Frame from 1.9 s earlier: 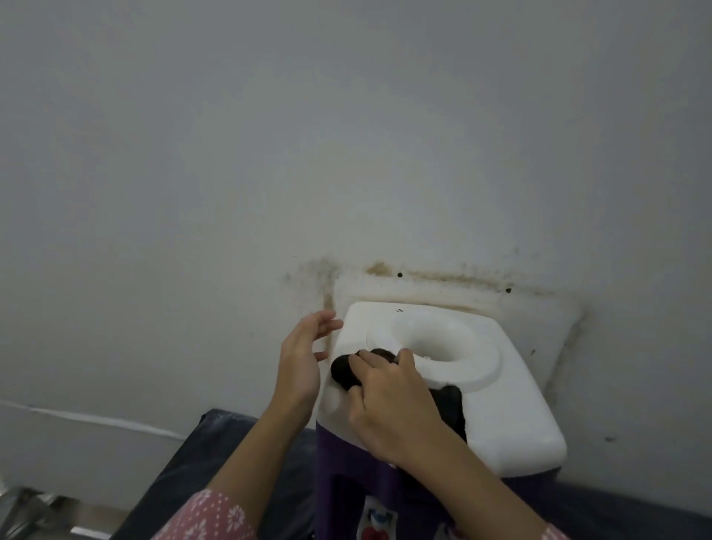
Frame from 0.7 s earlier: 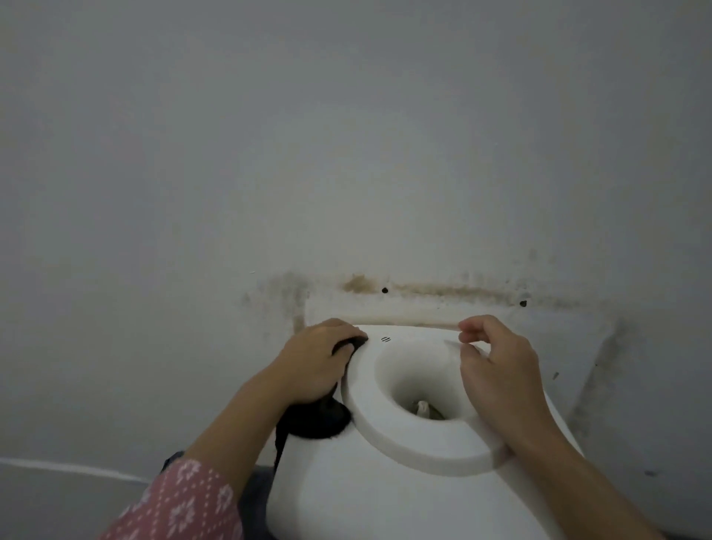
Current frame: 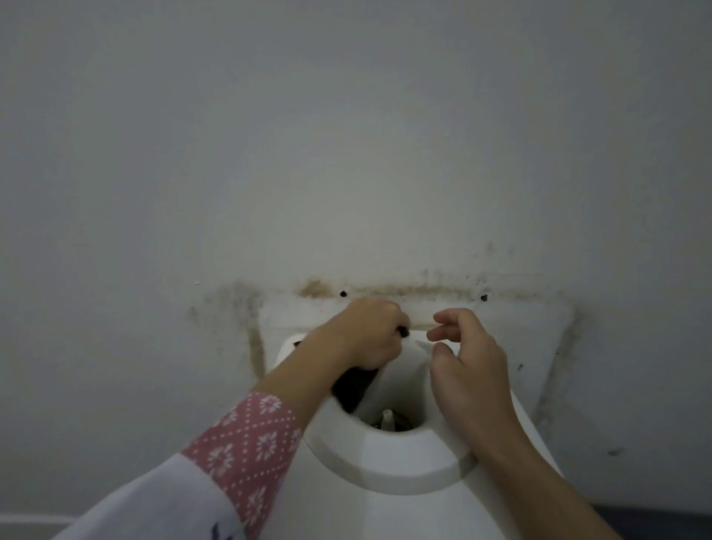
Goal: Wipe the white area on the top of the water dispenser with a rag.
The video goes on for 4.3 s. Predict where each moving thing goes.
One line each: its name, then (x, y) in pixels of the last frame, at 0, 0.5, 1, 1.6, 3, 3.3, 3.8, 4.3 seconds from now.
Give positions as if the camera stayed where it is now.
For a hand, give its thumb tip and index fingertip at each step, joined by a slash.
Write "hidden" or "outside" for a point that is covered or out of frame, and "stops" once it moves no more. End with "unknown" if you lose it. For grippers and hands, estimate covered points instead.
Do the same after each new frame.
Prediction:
black rag: (356, 379) (358, 369) (257, 465) outside (584, 526) outside (310, 462) outside
left hand: (396, 324)/(407, 328) (387, 327)/(407, 327) (310, 417)/(319, 370) (267, 491)/(300, 438) outside/(350, 512) (140, 520)/(230, 459) (144, 479)/(229, 457) (153, 477)/(229, 470)
right hand: (439, 347)/(428, 314) (477, 354)/(481, 305) (480, 351)/(478, 305) (495, 385)/(475, 343) outside/(589, 449) outside/(318, 517) (308, 489)/(275, 448) (328, 507)/(289, 507)

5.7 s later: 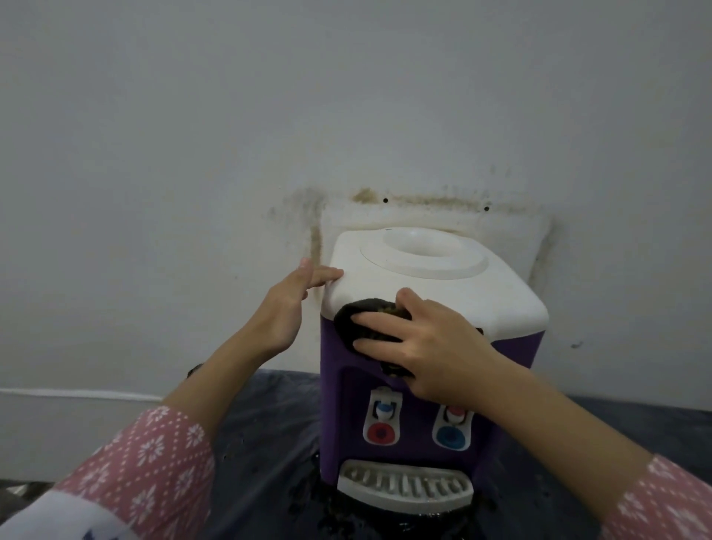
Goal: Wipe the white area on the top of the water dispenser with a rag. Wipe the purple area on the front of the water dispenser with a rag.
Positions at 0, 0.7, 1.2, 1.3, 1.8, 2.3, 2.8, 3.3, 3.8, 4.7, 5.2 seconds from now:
black rag: (370, 332) (376, 255) (483, 287) (466, 295) (346, 267) (444, 300) (490, 301) (456, 330) (549, 310) (536, 366) (527, 347)
left hand: (303, 255)/(344, 270) (310, 284)/(345, 272) (313, 295)/(323, 299) (312, 304)/(321, 311) (290, 296)/(313, 309) (330, 328)/(337, 326) (405, 358)/(407, 308) (426, 386)/(412, 297) (404, 383)/(409, 301) (407, 382)/(411, 300) (377, 376)/(370, 351)
right hand: (398, 370)/(364, 345) (384, 250)/(359, 247) (474, 283)/(452, 281) (450, 291)/(429, 294) (345, 265)/(338, 271) (444, 307)/(420, 300) (488, 316)/(480, 287) (467, 363)/(445, 323) (547, 330)/(537, 294) (523, 390)/(537, 349) (512, 381)/(516, 340)

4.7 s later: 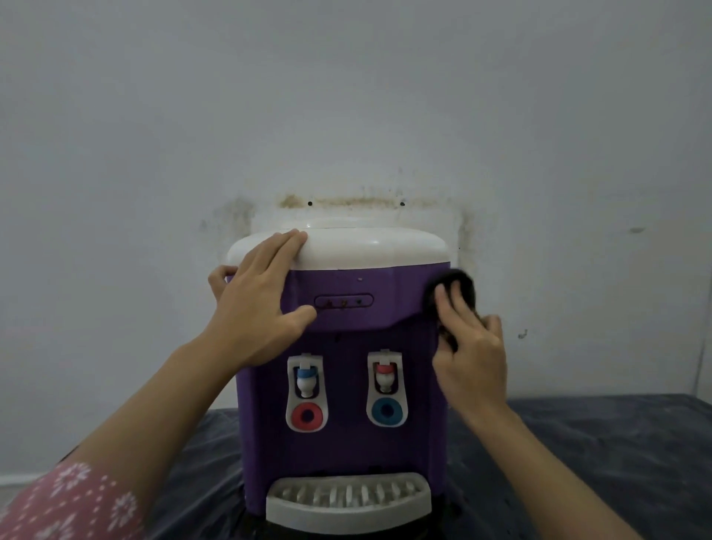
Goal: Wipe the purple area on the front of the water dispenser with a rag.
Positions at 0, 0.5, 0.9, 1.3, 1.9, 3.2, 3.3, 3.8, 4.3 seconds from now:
black rag: (449, 301) (433, 277) (436, 283) (416, 290) (408, 296) (311, 321) (322, 297) (252, 294) (242, 271)
left hand: (308, 307)/(306, 228) (276, 304)/(263, 271) (227, 358)/(247, 366) (203, 365)/(237, 339) (192, 368)/(238, 342) (192, 375)/(238, 346) (193, 375)/(239, 347) stops
right hand: (446, 332)/(444, 279) (431, 321)/(420, 269) (424, 317)/(424, 270) (398, 320)/(402, 274) (398, 322)/(401, 273) (310, 342)/(296, 327) (323, 316)/(304, 294) (263, 325)/(244, 304) (244, 298)/(232, 275)

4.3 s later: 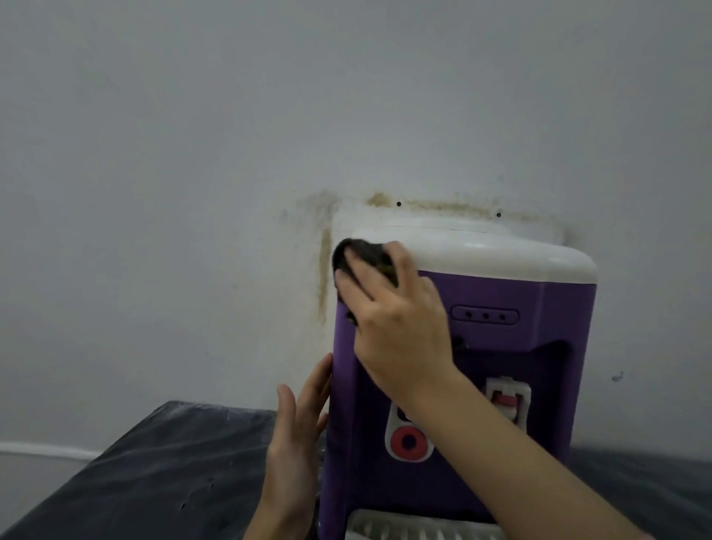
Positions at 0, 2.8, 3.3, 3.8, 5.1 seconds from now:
black rag: (364, 267) (519, 236) (564, 248) (384, 289) (403, 254)
left hand: (291, 379)/(342, 356) (282, 366)/(340, 350) (337, 375)/(336, 354) (448, 443)/(441, 370) (427, 456)/(434, 375)
right hand: (366, 299)/(348, 270) (524, 238)/(510, 208) (571, 250)/(555, 220) (389, 322)/(373, 303) (415, 279)/(393, 248)

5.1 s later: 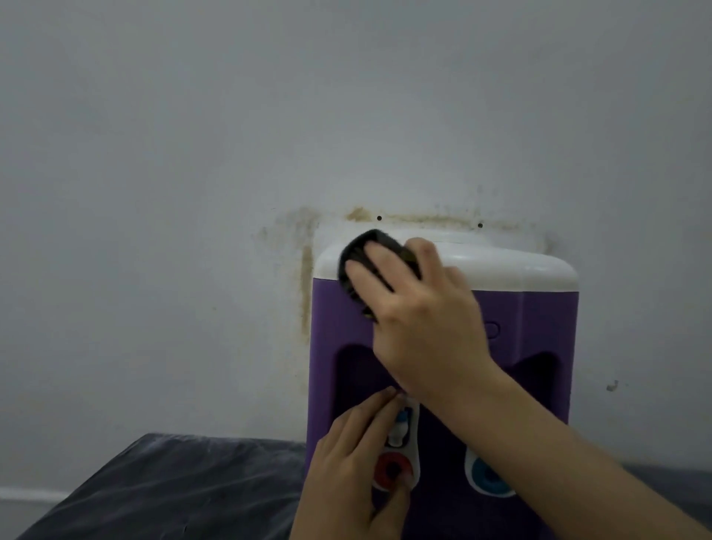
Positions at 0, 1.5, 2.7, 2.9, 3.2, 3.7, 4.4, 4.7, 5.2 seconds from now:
black rag: (374, 268) (377, 298) (527, 253) (484, 249) (380, 236) (473, 291) (519, 318) (532, 314) (422, 349)
left hand: (408, 486)/(413, 395) (409, 487)/(413, 398) (422, 463)/(422, 388) (395, 426)/(399, 373) (280, 346)/(297, 309) (383, 344)/(361, 281) (372, 348)/(392, 249) (341, 344)/(385, 254) (328, 337)/(385, 252)
right hand: (387, 294)/(364, 263) (390, 324)/(369, 305) (529, 269)/(510, 234) (492, 251)/(472, 235) (370, 247)/(363, 230) (483, 330)/(451, 288) (489, 370)/(503, 304) (521, 357)/(515, 297) (427, 386)/(398, 363)

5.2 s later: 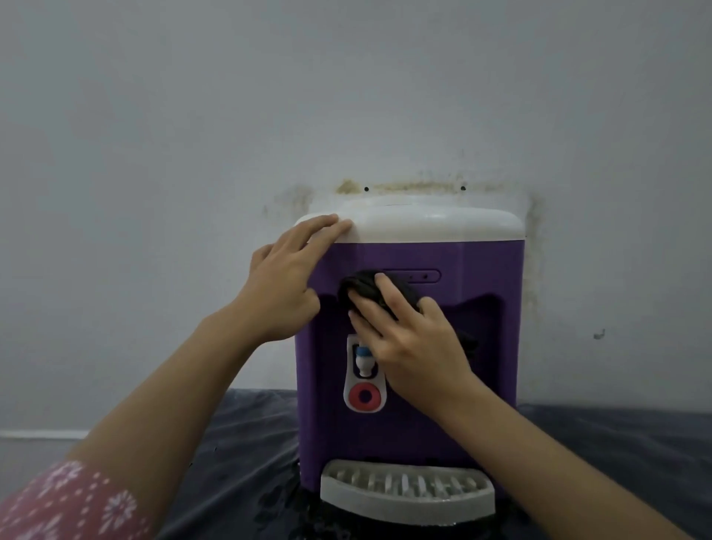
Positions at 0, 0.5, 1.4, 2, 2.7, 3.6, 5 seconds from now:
black rag: (378, 295) (478, 308) (541, 284) (527, 248) (496, 199) (528, 321) (518, 434)
left hand: (301, 288)/(345, 215) (316, 291)/(346, 216) (445, 348)/(459, 342) (476, 354)/(488, 325) (480, 362)/(488, 323) (479, 369)/(488, 326) (443, 370)/(451, 343)
right hand: (379, 323)/(362, 308) (495, 348)/(459, 313) (525, 294)/(543, 242) (519, 265)/(523, 218) (491, 195)/(476, 207) (524, 310)/(526, 273) (536, 453)/(487, 436)

